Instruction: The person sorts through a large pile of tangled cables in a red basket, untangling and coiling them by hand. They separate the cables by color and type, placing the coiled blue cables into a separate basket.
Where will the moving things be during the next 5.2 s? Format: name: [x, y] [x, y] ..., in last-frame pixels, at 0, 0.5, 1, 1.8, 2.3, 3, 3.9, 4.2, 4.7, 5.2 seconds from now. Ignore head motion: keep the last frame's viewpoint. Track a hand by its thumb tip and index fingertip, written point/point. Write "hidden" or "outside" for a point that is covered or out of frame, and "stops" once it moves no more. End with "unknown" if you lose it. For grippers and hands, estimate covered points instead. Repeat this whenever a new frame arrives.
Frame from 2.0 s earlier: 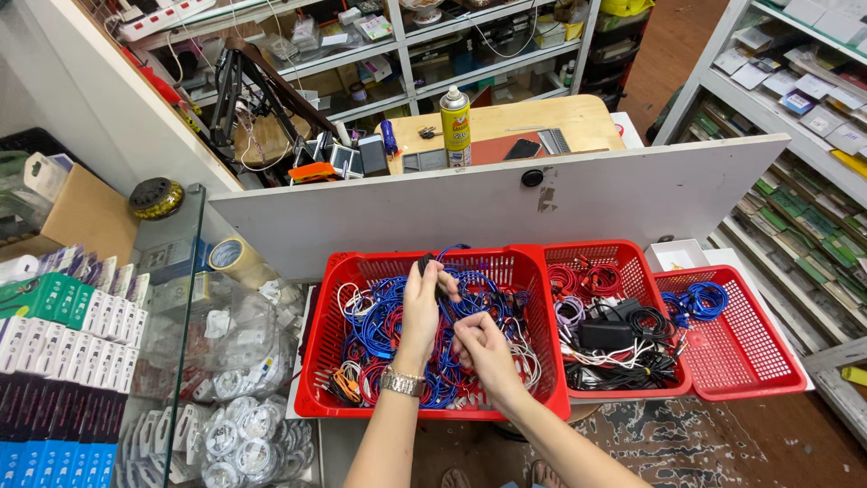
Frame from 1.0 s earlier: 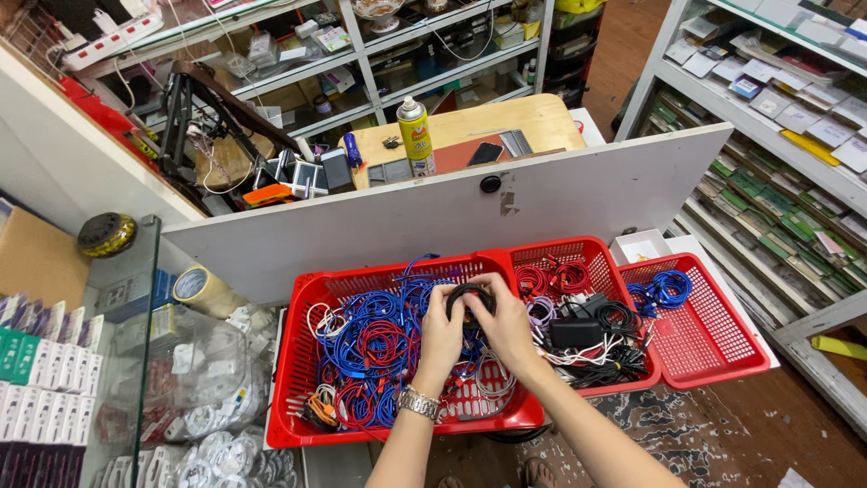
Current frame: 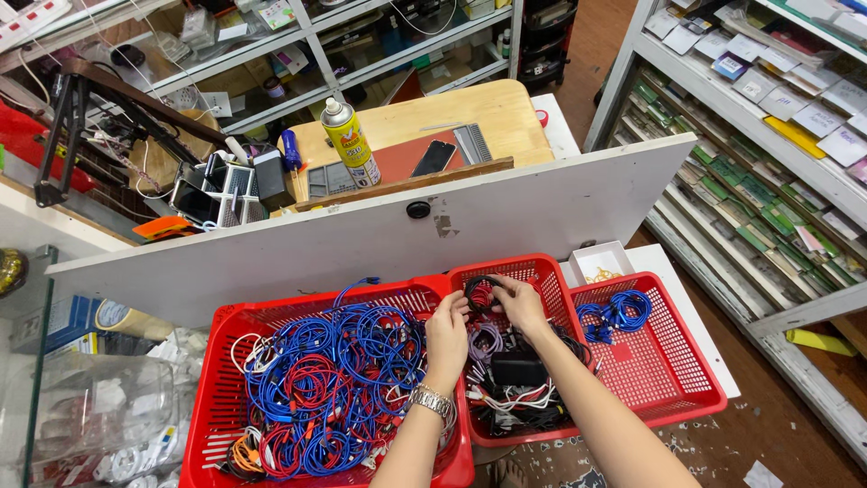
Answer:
black cable: [482, 293] [478, 292] [482, 332] [477, 342] [474, 350] stops
red cable: [312, 382] [312, 382] [312, 382] [312, 382] [315, 379] [318, 344] [360, 377] [365, 366] [380, 397] [393, 350]
left hand: [458, 307]/[462, 291] [485, 320]/[488, 301] [484, 365]/[483, 372] [356, 346]/[363, 344] [288, 376]/[290, 370] [236, 376]/[247, 370] [342, 388]/[323, 342] [366, 387]/[346, 349] [286, 330]/[244, 302] [355, 373]/[349, 345]
right hand: [494, 289]/[489, 275] [490, 289]/[484, 278] [501, 332]/[488, 313] [408, 319]/[404, 314] [319, 395]/[316, 360] [337, 316]/[349, 313] [351, 372]/[348, 371] [341, 382]/[338, 376] [391, 407]/[378, 402] [404, 384]/[399, 376]

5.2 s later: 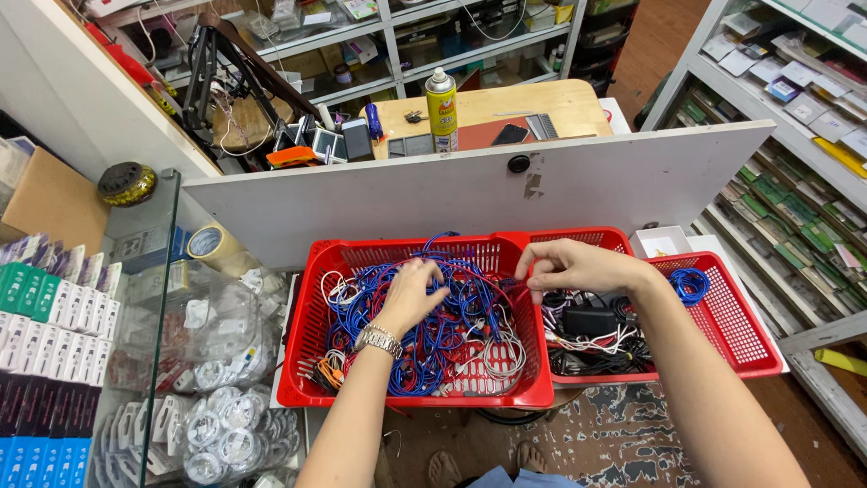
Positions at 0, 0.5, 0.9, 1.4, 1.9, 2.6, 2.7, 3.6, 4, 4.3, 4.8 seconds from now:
red cable: [485, 281] [491, 284] [490, 289] [497, 269] [470, 284] [460, 295] [467, 280] [460, 254] [437, 289] [461, 266] [456, 271]
left hand: [452, 295]/[445, 274] [422, 288]/[427, 292] [421, 263]/[425, 273] [444, 292]/[453, 301] [453, 313]/[462, 300] [418, 285]/[426, 271] [432, 306]/[436, 295] [434, 271]/[446, 290] [439, 266]/[440, 285] [446, 258]/[465, 283] [444, 275]/[456, 296]
right hand: [524, 284]/[515, 282] [565, 280]/[568, 289] [565, 292]/[554, 274] [519, 258]/[521, 237] [493, 263]/[488, 268] [513, 272]/[519, 281] [521, 248]/[527, 251] [509, 245]/[508, 253] [460, 309]/[463, 326] [500, 242]/[494, 253] [494, 241]/[486, 252]

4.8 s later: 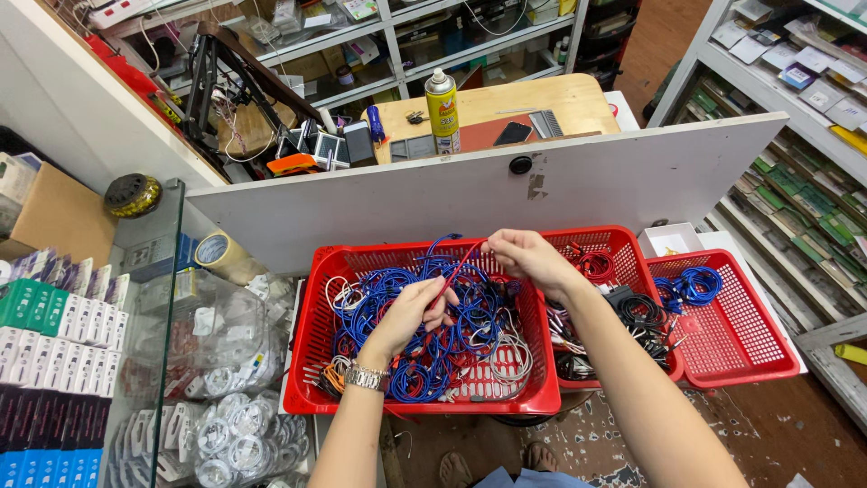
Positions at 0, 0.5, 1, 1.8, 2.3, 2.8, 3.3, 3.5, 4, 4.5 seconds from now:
red cable: [454, 275] [440, 284] [418, 275] [443, 306] [429, 283] [463, 297] [512, 289] [528, 272] [554, 253] [569, 254]
left hand: [442, 279]/[455, 300] [440, 276]/[441, 293] [426, 262]/[427, 266] [444, 287]/[452, 315] [435, 272]/[440, 285] [457, 275]/[467, 291] [505, 285]/[512, 283] [528, 266]/[529, 265] [555, 242]/[545, 233] [568, 264]/[567, 259]
right hand: [492, 242]/[484, 254] [466, 283]/[463, 295] [449, 318]/[442, 329] [485, 268]/[482, 273] [443, 302]/[441, 298] [462, 289]/[462, 294] [519, 283]/[517, 281] [532, 261]/[537, 262] [564, 251]/[561, 245] [575, 258]/[576, 245]

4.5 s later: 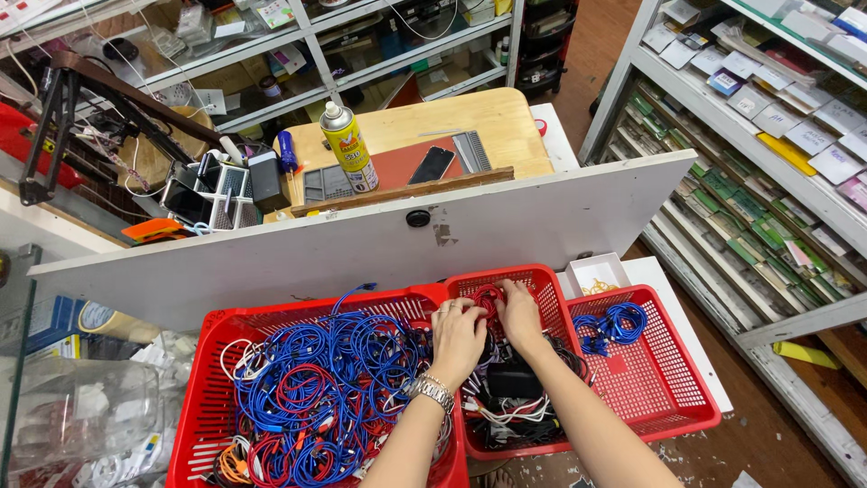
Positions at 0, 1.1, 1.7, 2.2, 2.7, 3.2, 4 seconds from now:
blue cable: [366, 342] [355, 345] [345, 348] [295, 363] [336, 383] [341, 381] [343, 380]
left hand: [483, 320]/[482, 313] [300, 361]/[307, 355] [356, 363]/[346, 346] [292, 350]/[294, 352] [318, 381]/[332, 372] [334, 396]/[325, 379] [323, 357]/[335, 363]
right hand: [499, 301]/[500, 285] [383, 368]/[389, 342] [347, 345]/[346, 324] [334, 417]/[338, 413] [331, 355]/[331, 346] [364, 375]/[352, 352] [395, 402]/[393, 360]

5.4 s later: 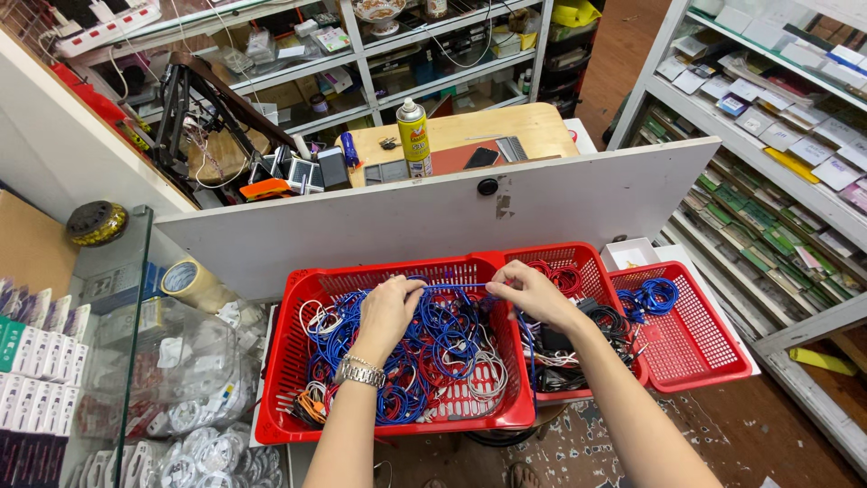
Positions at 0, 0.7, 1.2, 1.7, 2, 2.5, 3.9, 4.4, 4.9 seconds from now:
blue cable: [455, 287] [492, 297] [484, 282] [471, 288] [472, 281] [470, 296] [439, 284] [456, 290] [468, 290]
left hand: [425, 293]/[425, 286] [496, 316]/[491, 312] [435, 295]/[434, 294] [411, 283]/[415, 284] [460, 291]/[448, 290] [452, 282]/[450, 297] [443, 257]/[456, 262] [450, 269]/[468, 276] [449, 276]/[460, 284]
right hand: [487, 286]/[495, 291] [484, 276]/[483, 283] [521, 272]/[522, 288] [535, 303]/[525, 307] [506, 280]/[499, 286] [507, 298]/[501, 279] [444, 353]/[434, 371] [465, 323]/[454, 337] [487, 275]/[481, 286]

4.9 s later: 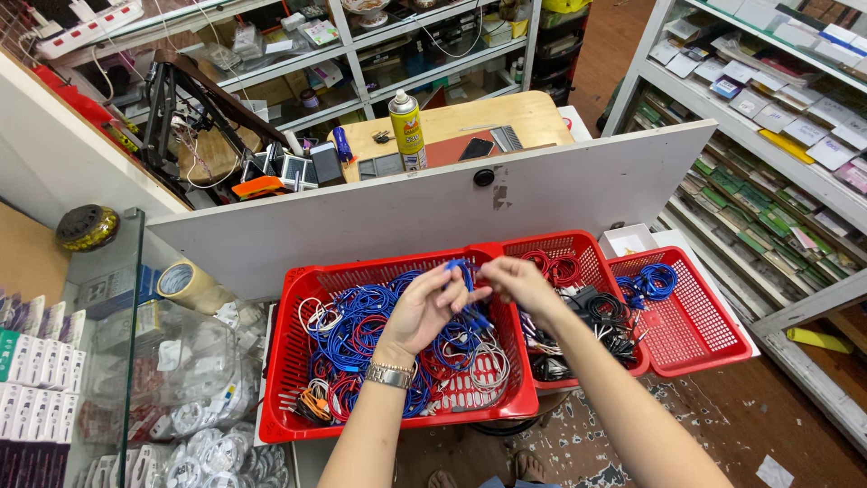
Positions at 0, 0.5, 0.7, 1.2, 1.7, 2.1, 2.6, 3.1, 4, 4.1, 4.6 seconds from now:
blue cable: [465, 282] [450, 278] [430, 275] [440, 266] [448, 282] [443, 281] [480, 294] [523, 302] [652, 276] [639, 282] [635, 276]
left hand: [445, 269]/[457, 277] [435, 266]/[454, 289] [416, 254]/[431, 255] [417, 250]/[434, 256] [425, 267]/[438, 281] [445, 269]/[442, 282] [473, 280]/[482, 289] [520, 300]/[526, 294] [641, 280]/[638, 262] [632, 291]/[630, 284] [614, 275]/[614, 271]
right hand: [483, 267]/[478, 278] [482, 253]/[477, 266] [448, 317]/[442, 333] [463, 293]/[453, 304] [480, 273]/[470, 277] [451, 300]/[447, 296] [476, 291]/[478, 285] [530, 295]/[520, 293] [659, 274]/[658, 265] [648, 281]/[647, 272] [628, 249]/[632, 238]

